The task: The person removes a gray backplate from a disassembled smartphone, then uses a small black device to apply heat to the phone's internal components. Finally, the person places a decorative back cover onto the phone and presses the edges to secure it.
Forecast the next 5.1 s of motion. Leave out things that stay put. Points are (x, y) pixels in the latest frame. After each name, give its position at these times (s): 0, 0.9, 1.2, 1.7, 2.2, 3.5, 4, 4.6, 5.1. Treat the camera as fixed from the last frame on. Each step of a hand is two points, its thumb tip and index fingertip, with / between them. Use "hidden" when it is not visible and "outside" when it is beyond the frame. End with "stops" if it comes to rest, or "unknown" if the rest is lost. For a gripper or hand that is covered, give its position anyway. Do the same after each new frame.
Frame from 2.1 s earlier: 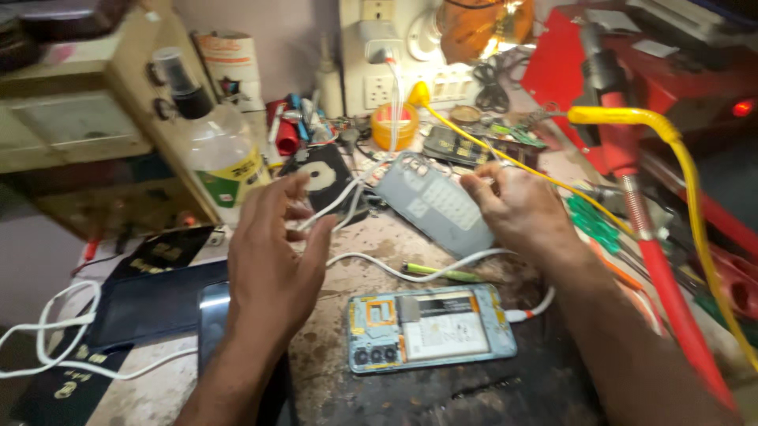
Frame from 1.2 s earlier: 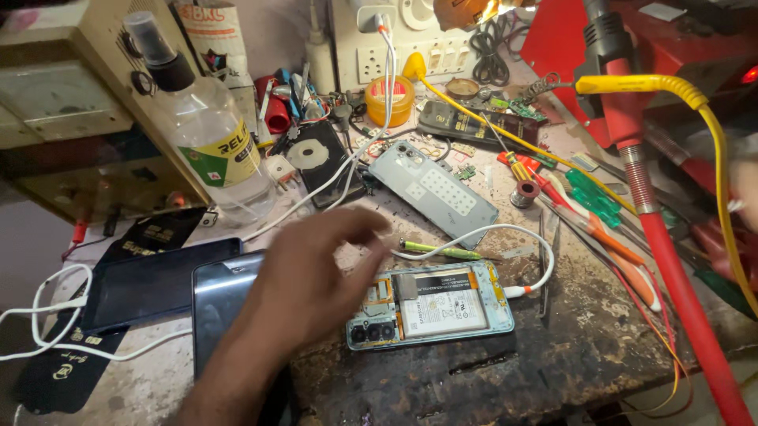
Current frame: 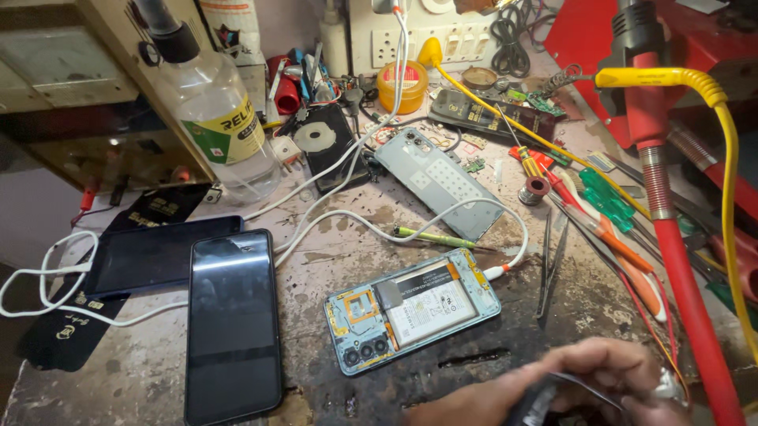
black glue tube: (551, 402) (569, 416) (544, 407) (523, 372) (506, 363) (406, 249) (403, 258) (411, 275) (418, 287)
small black glue cap: hidden hidden hidden (458, 386) (440, 382) hidden (349, 312) (351, 312) hidden
left hand: (542, 389)/(544, 371) (539, 409)/(551, 398) outside/(511, 414) (472, 386)/(454, 377) (456, 414)/(434, 380) (421, 374)/(345, 297) (406, 367)/(343, 300) (405, 363)/(345, 295) (407, 361)/(344, 291)
right hand: (594, 393)/(576, 355) outside/(572, 401) (581, 398)/(552, 384) (548, 375)/(527, 339) (524, 364)/(506, 336) (399, 257)/(392, 236) (399, 269)/(391, 252) (410, 289)/(399, 264) (419, 299)/(407, 277)

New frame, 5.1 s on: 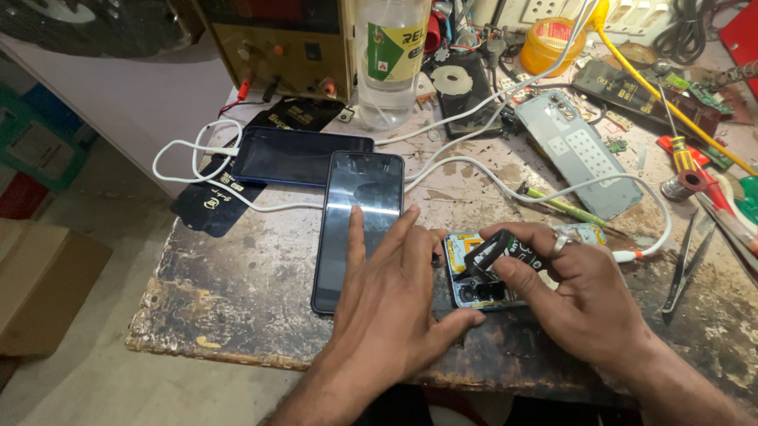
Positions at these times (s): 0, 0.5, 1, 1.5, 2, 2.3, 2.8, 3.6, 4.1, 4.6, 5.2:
light blue disassembled smartphone: (521, 267) (528, 265) (530, 263) (529, 265) (524, 267) (525, 267) (517, 266) (508, 268) (500, 270) (498, 272) (493, 274)
black glue tube: (502, 257) (503, 269) (513, 284) (525, 290) (538, 292) (547, 292) (566, 292) (589, 296) (607, 299) (633, 300) (654, 295)
left hand: (476, 321)/(433, 239) (471, 331)/(433, 234) (473, 334)/(431, 236) (470, 331)/(430, 243) (464, 325)/(425, 249) (459, 320)/(425, 249) (452, 317)/(421, 251) (435, 320)/(416, 233) (428, 321)/(405, 235) (419, 322)/(393, 249) (409, 322)/(388, 245)
right hand: (502, 268)/(492, 245) (502, 280)/(501, 274) (511, 297)/(500, 265) (524, 303)/(517, 264) (540, 302)/(531, 267) (550, 305)/(545, 268) (569, 304)/(561, 266) (588, 307)/(585, 271) (604, 311)/(601, 274) (626, 313)/(625, 276) (649, 304)/(648, 272)

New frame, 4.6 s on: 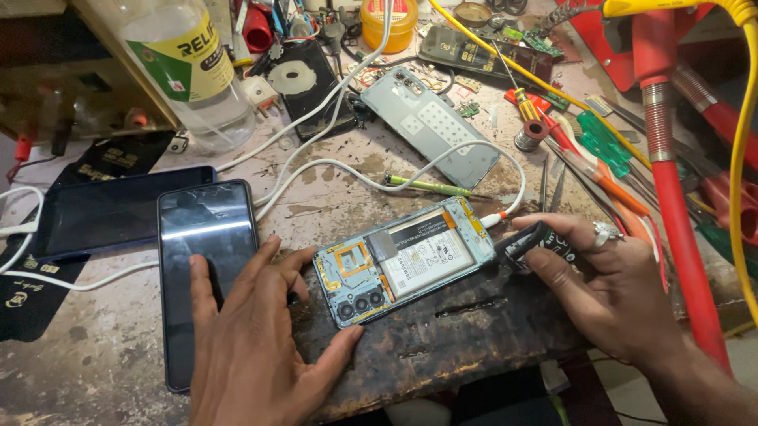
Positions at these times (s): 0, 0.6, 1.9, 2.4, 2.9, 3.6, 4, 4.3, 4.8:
light blue disassembled smartphone: (405, 262) (403, 263) (413, 263) (418, 264) (416, 272) (417, 273) (417, 272) stops
black glue tube: (533, 246) (550, 235) (522, 187) (516, 180) (424, 216) (393, 219) (400, 211) (406, 206) (404, 206)
left hand: (348, 334)/(298, 270) (340, 336)/(293, 267) (354, 333)/(306, 256) (359, 337)/(312, 255) (378, 335)/(324, 254) (387, 331)/(329, 257) (384, 333)/(331, 265) (381, 333)/(329, 268) (382, 331)/(328, 259)
right hand: (530, 260)/(522, 226) (548, 245)/(540, 215) (518, 192)/(517, 163) (514, 188)/(511, 162) (428, 228)/(420, 198) (385, 230)/(378, 204) (392, 223)/(389, 196) (393, 215)/(390, 188) (389, 216)/(391, 200)

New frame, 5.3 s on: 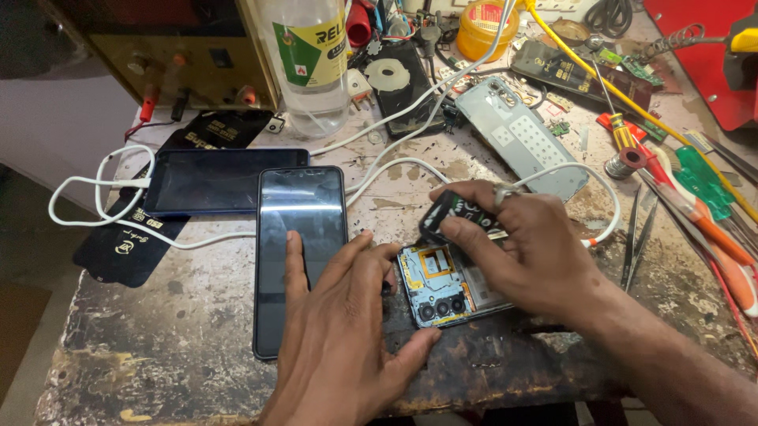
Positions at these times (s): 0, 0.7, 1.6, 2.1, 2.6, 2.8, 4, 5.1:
light blue disassembled smartphone: (475, 279) (481, 276) (479, 274) (475, 274) (472, 274) (471, 274) (489, 274) (489, 274)
black glue tube: (458, 219) (495, 210) (536, 204) (556, 201) (570, 198) (580, 198) (600, 323) (604, 376)
small black glue cap: hidden hidden hidden hidden hidden hidden (426, 371) (475, 372)
left hand: (429, 337)/(388, 260) (421, 337)/(382, 251) (411, 336)/(376, 252) (406, 337)/(368, 256) (400, 337)/(362, 259) (399, 336)/(361, 260) (462, 372)/(431, 354) (502, 389)/(497, 356)
right hand: (446, 228)/(451, 197) (484, 216)/(485, 192) (527, 209)/(521, 184) (547, 210)/(554, 179) (565, 209)/(566, 180) (569, 201)/(569, 174) (676, 329)/(603, 278) (576, 385)/(588, 329)

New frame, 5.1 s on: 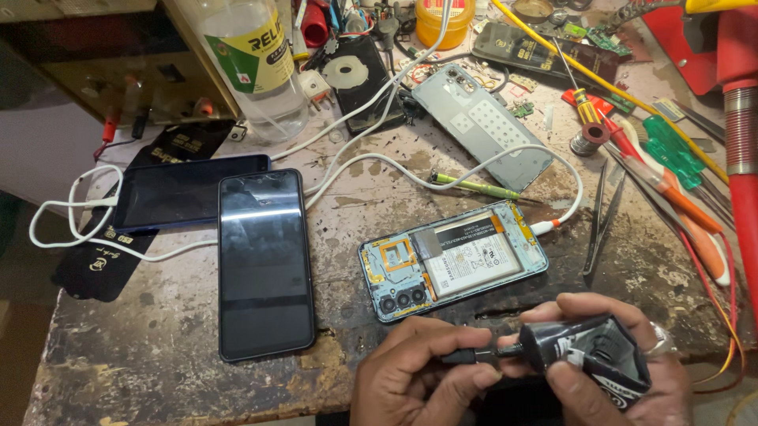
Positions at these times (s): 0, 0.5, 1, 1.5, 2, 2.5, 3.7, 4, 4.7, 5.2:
phone back cover, gray inside and decorated outside: (481, 127) (481, 127) (481, 127) (481, 127) (481, 127) (481, 127) (481, 127) (481, 127) (481, 127) (514, 47)
black glue tube: (584, 351) (576, 347) (577, 345) (577, 347) (578, 350) (570, 365) (594, 350) (593, 352) (555, 44) hidden
small black glue cap: (459, 356) (457, 354) (457, 350) (455, 353) (461, 358) hidden (524, 342) hidden hidden hidden
left hand: (486, 371)/(481, 340) (486, 368)/(480, 339) (486, 361)/(481, 340) (485, 363)/(480, 341) (489, 368)/(483, 346) (510, 383)/(505, 309) (537, 370)/(508, 345) (514, 338)/(489, 351) (408, 267)/(379, 216) (406, 326)/(339, 229)
right hand: (557, 362)/(567, 306) (553, 356)/(563, 299) (553, 356)/(563, 299) (553, 359)/(562, 300) (554, 359)/(563, 304) (538, 377)/(550, 320) (555, 354)/(579, 304) (556, 358)/(584, 311) (514, 58)/outside (531, 59)/(543, 41)

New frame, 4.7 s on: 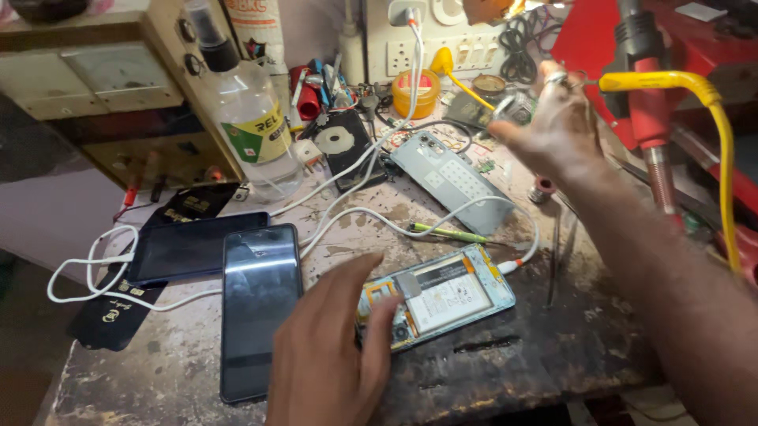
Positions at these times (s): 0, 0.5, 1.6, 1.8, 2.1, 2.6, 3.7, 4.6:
phone back cover, gray inside and decorated outside: (451, 182) (472, 117) (433, 301) (439, 299) (437, 300) (444, 270) (485, 234) (518, 213)
light blue disassembled smartphone: (436, 298) (437, 299) (435, 307) (441, 306) (438, 305) (445, 272) (478, 224) (506, 209)
black glue tube: (512, 110) hidden (499, 135) stops
left hand: (395, 307)/(368, 262) (399, 369)/(332, 276) (419, 366)/(349, 271) (391, 330)/(352, 262) (382, 324)/(354, 263) (391, 288)/(392, 261) (446, 224)/(453, 197) (475, 191)/(492, 158)
right hand: (480, 122)/(547, 45) (493, 123)/(502, 108) (476, 349)/(438, 313) (479, 346)/(446, 270) (477, 340)/(450, 270) (477, 312)/(466, 245) (503, 198)/(489, 183) (570, 158)/(549, 141)

